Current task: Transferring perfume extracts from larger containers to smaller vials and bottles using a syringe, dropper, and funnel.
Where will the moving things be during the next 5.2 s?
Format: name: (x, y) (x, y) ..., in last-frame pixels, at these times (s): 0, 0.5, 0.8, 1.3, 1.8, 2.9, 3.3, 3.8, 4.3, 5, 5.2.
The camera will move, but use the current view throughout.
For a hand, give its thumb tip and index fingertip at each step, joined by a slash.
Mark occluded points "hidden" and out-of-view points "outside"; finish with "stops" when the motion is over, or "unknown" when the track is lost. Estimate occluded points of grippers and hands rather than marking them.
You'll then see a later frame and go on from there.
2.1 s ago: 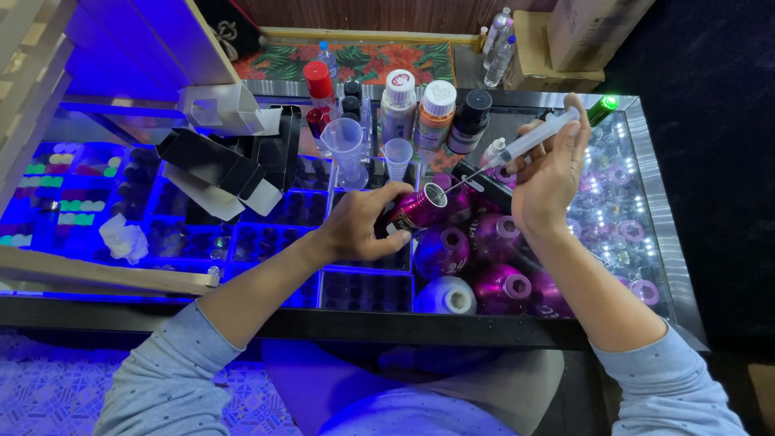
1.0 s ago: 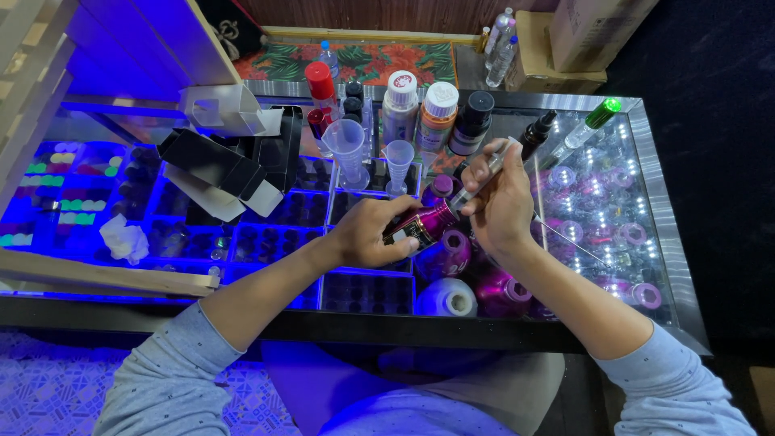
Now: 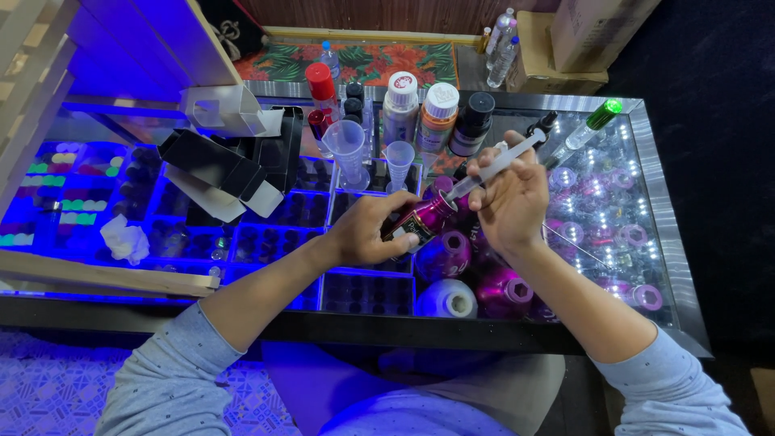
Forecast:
plastic syringe with long needle: (494, 167) (544, 144) (537, 146) (534, 145) (534, 145) (528, 140) (524, 142) stops
small clear measuring cup: (398, 165) (398, 165) (398, 165) (398, 165) (398, 165) (393, 195) stops
left hand: (416, 241)/(422, 211) (425, 243)/(433, 197) (423, 242)/(430, 195) (426, 235)/(416, 207) (403, 200)/(388, 164) (395, 192)/(407, 177) (393, 185)/(409, 174) stops
right hand: (518, 155)/(508, 138) (573, 135)/(566, 121) (565, 137)/(548, 127) (560, 136)/(540, 133) (561, 137)/(545, 136) (545, 135)/(560, 122) (540, 136)/(581, 114) (542, 137)/(578, 113) (541, 138)/(577, 114) (548, 138)/(575, 117) (549, 139)/(574, 119)

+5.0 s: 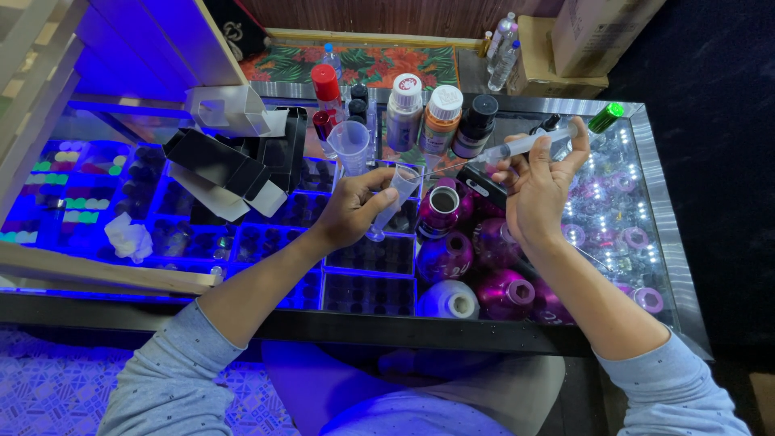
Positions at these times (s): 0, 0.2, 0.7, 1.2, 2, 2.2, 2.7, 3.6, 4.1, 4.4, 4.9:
left hand: (395, 190)/(410, 178) (392, 190)/(407, 175) (395, 192)/(405, 167) (394, 192)/(401, 165) (394, 191)/(399, 164) (393, 191)/(398, 165) (392, 191)/(396, 165) (392, 192)/(393, 167) (397, 196)/(391, 164) (401, 206)/(385, 195) (398, 211)/(389, 203)

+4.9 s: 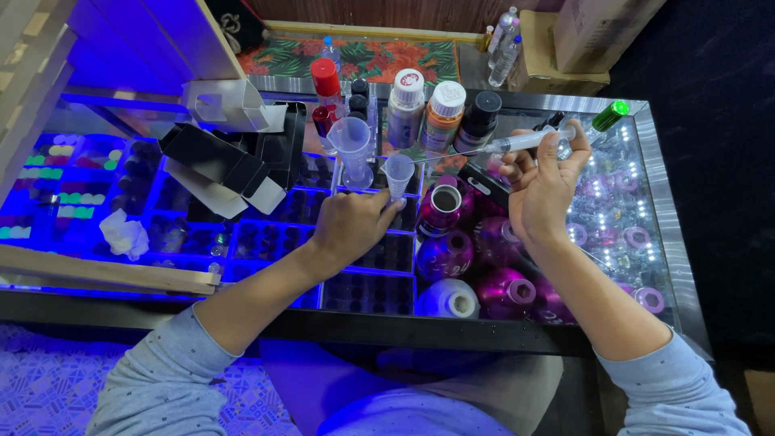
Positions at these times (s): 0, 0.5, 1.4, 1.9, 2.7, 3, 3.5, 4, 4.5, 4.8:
magenta metal bottle: (441, 210) (441, 210) (412, 207) (411, 210) (410, 211) (410, 211) (410, 212) (411, 211) (415, 215) (417, 215)
plastic syringe with long needle: (526, 142) (527, 141) (533, 141) (535, 144) (530, 146) (529, 144) (528, 146) (538, 155) (458, 210) (463, 228)
small clear measuring cup: (397, 177) (391, 164) stops
left hand: (398, 209)/(389, 200) (395, 196)/(380, 202) (407, 237)/(413, 193) (401, 238)/(410, 199) (401, 239)/(411, 199) (401, 240)/(411, 200) (402, 241)/(410, 199) (403, 239)/(413, 196) (413, 243)/(420, 193) (418, 239)/(419, 191)
right hand: (560, 135)/(571, 125) (562, 135)/(571, 124) (566, 135)/(576, 121) (568, 138)/(580, 118) (565, 138)/(572, 121) (562, 135)/(567, 118) (563, 136)/(567, 120) (570, 133)/(571, 109) (445, 216)/(429, 189) (454, 230)/(443, 206)

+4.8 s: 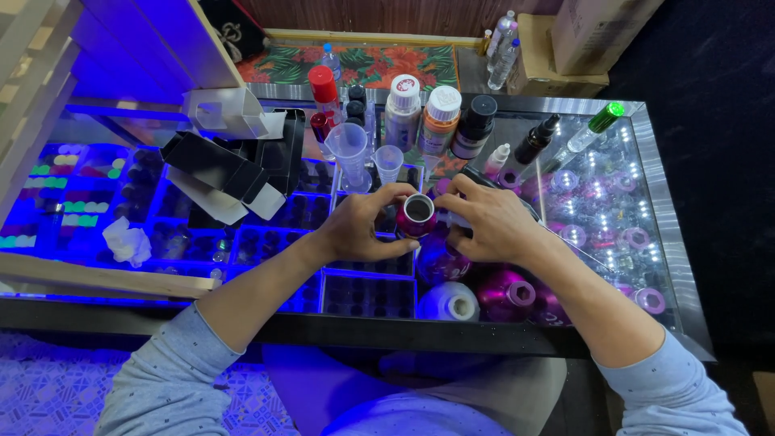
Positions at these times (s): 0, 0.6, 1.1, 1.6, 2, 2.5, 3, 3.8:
purple bottle cap: (443, 187) (442, 190) (455, 181) (428, 192) stops
right hand: (453, 233)/(441, 209) (451, 196)/(439, 180) (465, 184)/(454, 160) (435, 210)/(432, 191) (440, 206)/(429, 187) (434, 213)/(438, 185) (429, 219)/(445, 182) (431, 206)/(440, 165)

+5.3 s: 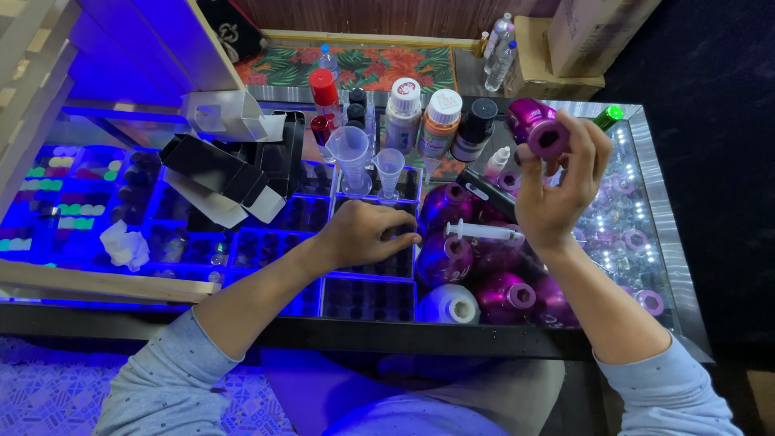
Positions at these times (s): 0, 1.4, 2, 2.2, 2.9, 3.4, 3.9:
magenta metal bottle: (533, 124) (515, 121) stops
small clear measuring cup: (389, 171) (389, 171) (432, 192) (432, 192) (463, 161) (459, 161) (456, 164)
large clear measuring cup: (350, 157) (350, 157) (350, 157) (350, 157) (400, 185) (402, 189) (403, 193)
purple bottle cap: (549, 139) (527, 100) stops
left hand: (418, 236)/(415, 228) (395, 209)/(381, 194) (396, 209)/(378, 199) (377, 173)/(314, 156) (409, 201)/(401, 164) (407, 204)/(409, 168) (409, 204)/(411, 171)
right hand: (524, 144)/(564, 111) (418, 211)/(424, 182) (421, 211)/(436, 184) (420, 214)/(434, 183) (470, 171)/(469, 137) (476, 168)/(466, 145) (473, 169)/(460, 149)

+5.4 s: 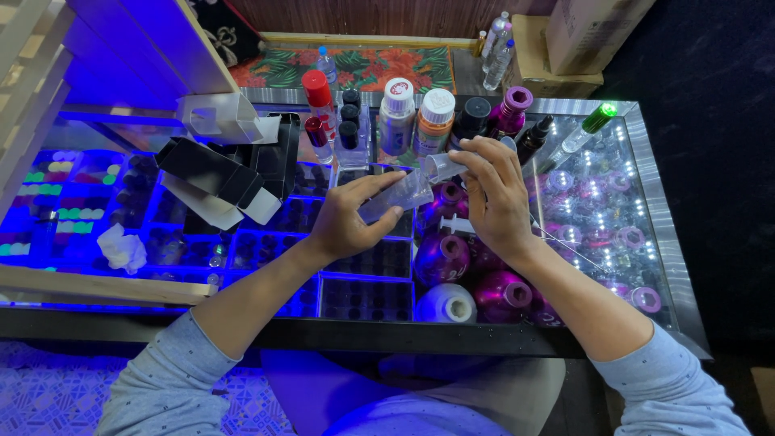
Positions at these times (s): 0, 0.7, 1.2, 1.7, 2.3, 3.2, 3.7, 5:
small clear measuring cup: (447, 166) (446, 170) (448, 170) (448, 170) (438, 172) (395, 145) stops
black handheld mixer with wire rod: (513, 208) (513, 208) (513, 208) (513, 208) hidden hidden (471, 178) (464, 186)
left hand: (402, 207)/(406, 173) (403, 207)/(407, 174) (403, 208)/(407, 173) (393, 204)/(383, 162) (400, 217)/(391, 179) (399, 223)/(393, 203) (399, 223)/(388, 200) (408, 222)/(394, 203)
right hand: (467, 169)/(452, 152) (465, 171)/(447, 159) (475, 173)/(435, 172) (437, 184)/(454, 152) (434, 194)/(456, 190) (446, 211)/(438, 191) (467, 187)/(476, 170) (465, 196)/(466, 170)

